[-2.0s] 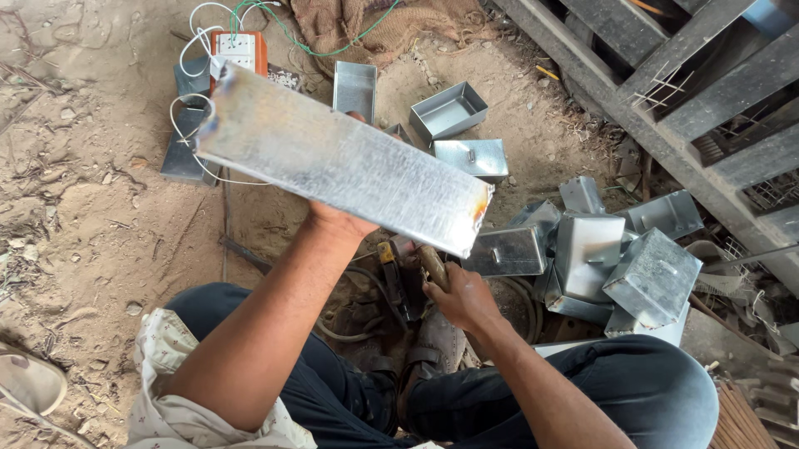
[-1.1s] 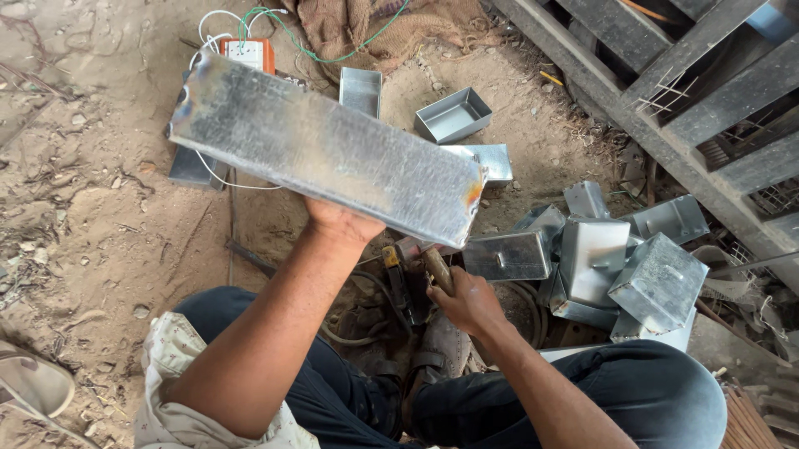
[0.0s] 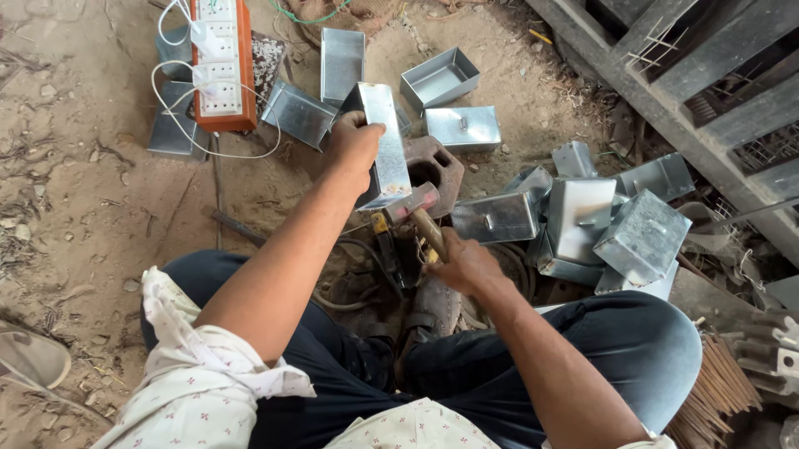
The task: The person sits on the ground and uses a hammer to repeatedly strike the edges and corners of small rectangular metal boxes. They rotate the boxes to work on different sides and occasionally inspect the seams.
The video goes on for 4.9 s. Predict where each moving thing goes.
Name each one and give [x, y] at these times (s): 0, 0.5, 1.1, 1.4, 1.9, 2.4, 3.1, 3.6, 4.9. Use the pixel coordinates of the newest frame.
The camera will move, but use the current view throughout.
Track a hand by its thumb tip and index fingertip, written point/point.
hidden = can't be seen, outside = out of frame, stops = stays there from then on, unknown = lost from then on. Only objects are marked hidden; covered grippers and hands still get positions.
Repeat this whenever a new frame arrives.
rectangular galvanized metal box: [377, 145] [411, 160] [434, 167] [428, 166] [425, 169] [418, 182] stops
wooden-handled hammer: [423, 221] [416, 292] [417, 287] [413, 293] [422, 293] [385, 306] [378, 313] [376, 305] [627, 166]
dark steel chisel: [240, 228] [240, 228] [240, 228] [240, 228] [240, 228] [240, 228] [240, 228] [206, 213] [415, 164]
left hand: [384, 125]/[383, 122] [426, 146]/[425, 137] [413, 174]/[394, 148] [406, 175]/[395, 169] [407, 175]/[391, 164] [274, 176]/[262, 178] [213, 235]/[204, 238] [215, 231]/[205, 239] [431, 164]/[417, 148]
right hand: [429, 267]/[447, 242] [450, 318]/[448, 300] [442, 315]/[445, 298] [438, 319]/[442, 303] [449, 320]/[457, 305] [411, 323]/[421, 308] [395, 342]/[413, 321] [395, 336]/[411, 314] [559, 207]/[560, 222]

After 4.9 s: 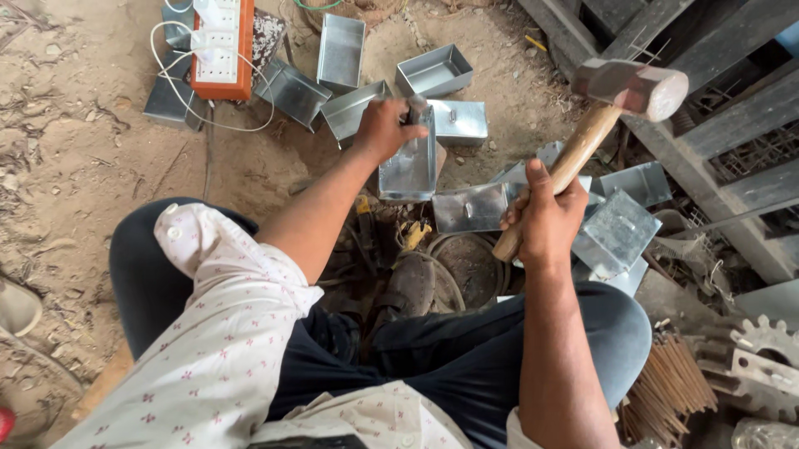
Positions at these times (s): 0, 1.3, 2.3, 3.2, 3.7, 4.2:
rectangular galvanized metal box: [409, 157] [409, 157] [409, 157] [409, 157] [413, 155] [412, 72]
wooden-handled hammer: [597, 125] [590, 117] [721, 143] [588, 76] [636, 103] [646, 112]
dark steel chisel: [413, 112] [417, 116] [419, 114] [409, 103] [368, 132] hidden
left hand: [429, 132]/[418, 116] [431, 137]/[424, 120] [433, 141]/[417, 126] [432, 126]/[421, 110] [400, 159]/[379, 157] [400, 89]/[427, 104]
right hand: [537, 160]/[537, 177] [531, 154]/[531, 176] [637, 173]/[603, 190] [528, 126]/[528, 152] [578, 149]/[561, 167] [578, 154]/[559, 172]

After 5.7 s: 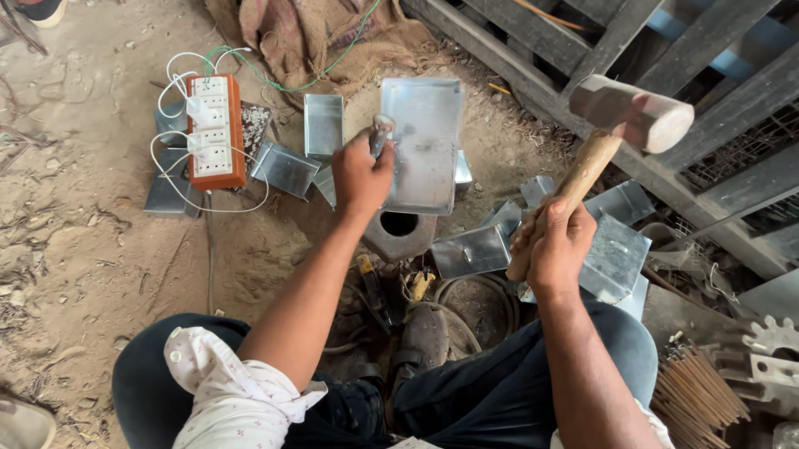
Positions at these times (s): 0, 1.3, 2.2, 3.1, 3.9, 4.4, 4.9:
rectangular galvanized metal box: [419, 145] [368, 137] [387, 207] [376, 206] stops
wooden-handled hammer: [598, 151] [576, 146] [575, 148] [578, 150] [573, 148] stops
dark steel chisel: [378, 135] [357, 184] [352, 196] [385, 178] stops
left hand: [389, 145]/[384, 137] [378, 171]/[340, 161] [371, 210]/[364, 203] [395, 188]/[388, 177] [400, 192]/[389, 184] stops
right hand: [563, 198]/[544, 209] [547, 195]/[533, 208] stops

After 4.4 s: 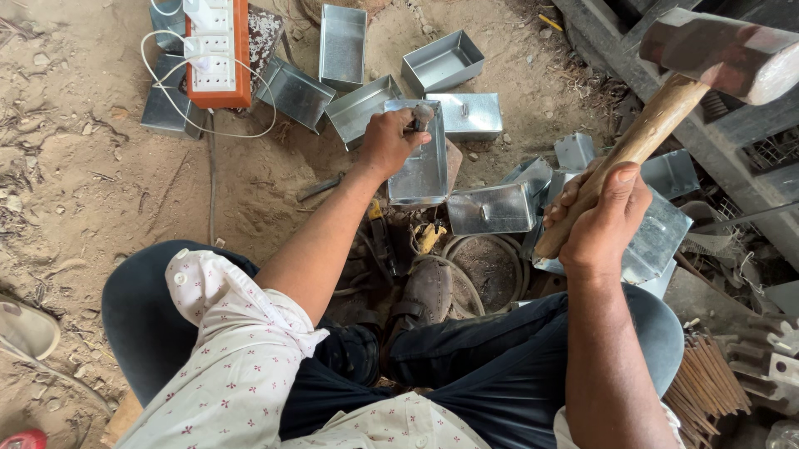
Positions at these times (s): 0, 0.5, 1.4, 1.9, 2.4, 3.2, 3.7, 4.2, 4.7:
wooden-handled hammer: [672, 102] [668, 104] [546, 140] [500, 154] [625, 104] hidden hidden hidden hidden
dark steel chisel: [419, 121] [420, 123] [432, 129] [453, 150] [417, 120] [431, 135] [431, 136] [436, 138] [434, 130]
left hand: [432, 138]/[420, 128] [431, 139]/[420, 128] [436, 151]/[426, 134] [457, 156]/[440, 141] [431, 141]/[423, 124] [435, 153]/[422, 138] [435, 155]/[425, 140] [438, 160]/[429, 143] [437, 152]/[429, 135]
right hand: [636, 169]/[590, 175] [633, 171]/[588, 173] [730, 171]/[674, 172] [506, 204]/[511, 219] [538, 174]/[550, 181] [676, 162]/[649, 185] [704, 131]/[680, 153] [707, 156]/[691, 167] [501, 186]/[511, 200]

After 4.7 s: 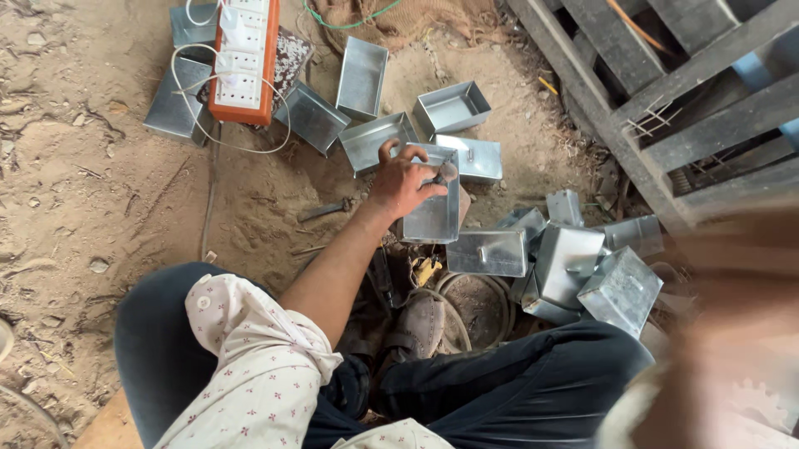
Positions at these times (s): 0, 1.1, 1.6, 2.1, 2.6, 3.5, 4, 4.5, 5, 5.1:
rectangular galvanized metal box: [429, 195] [429, 195] [429, 195] [429, 195] [429, 195] [429, 195] [429, 195] [462, 215] [472, 226] [471, 218]
wooden-handled hammer: hidden hidden [471, 188] [530, 183] [418, 218] [264, 236] stops
dark steel chisel: [444, 176] [441, 184] [434, 178] [416, 140] [394, 245] [238, 243] stops
left hand: [446, 197]/[439, 179] [443, 201]/[433, 184] [443, 194]/[435, 180] [428, 132]/[424, 132] [402, 208]/[391, 205] [269, 230]/[250, 238] [305, 180]/[296, 160] [391, 221]/[394, 208] [349, 166]/[372, 166] [356, 166]/[380, 166]
right hand: [516, 240]/[523, 253] [637, 247]/[613, 260] [472, 242]/[481, 263] [505, 233]/[502, 255] [414, 284]/[419, 287] [411, 260]/[426, 248] [404, 270]/[418, 243] [420, 254]/[419, 254] [515, 203]/[500, 202] [515, 196]/[492, 190]

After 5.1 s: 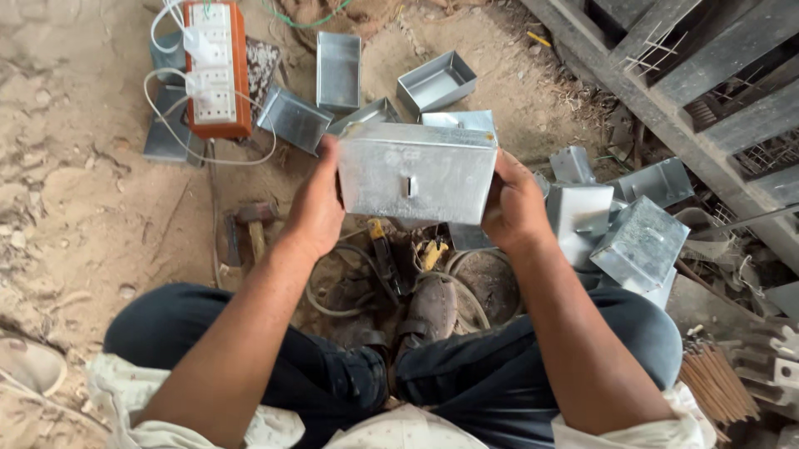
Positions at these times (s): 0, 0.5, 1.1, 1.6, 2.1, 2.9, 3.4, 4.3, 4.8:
rectangular galvanized metal box: [416, 172] [413, 174] [411, 167] [421, 159] [435, 180] [420, 162] [419, 161] [419, 163] [421, 155]
left hand: [327, 144]/[359, 142] [348, 152]/[359, 152] [343, 148]/[352, 138] [287, 132]/[349, 108] [355, 157]/[379, 154] [348, 149]/[362, 145] [349, 148]/[362, 144] [352, 147]/[362, 143] [350, 153]/[360, 134]
right hand: [499, 152]/[475, 150] [497, 145]/[462, 149] [508, 144]/[458, 151] [568, 149]/[515, 104] [574, 131]/[503, 129] [530, 135]/[466, 139] [528, 136]/[467, 143] [522, 137]/[466, 146] [525, 135]/[467, 133]

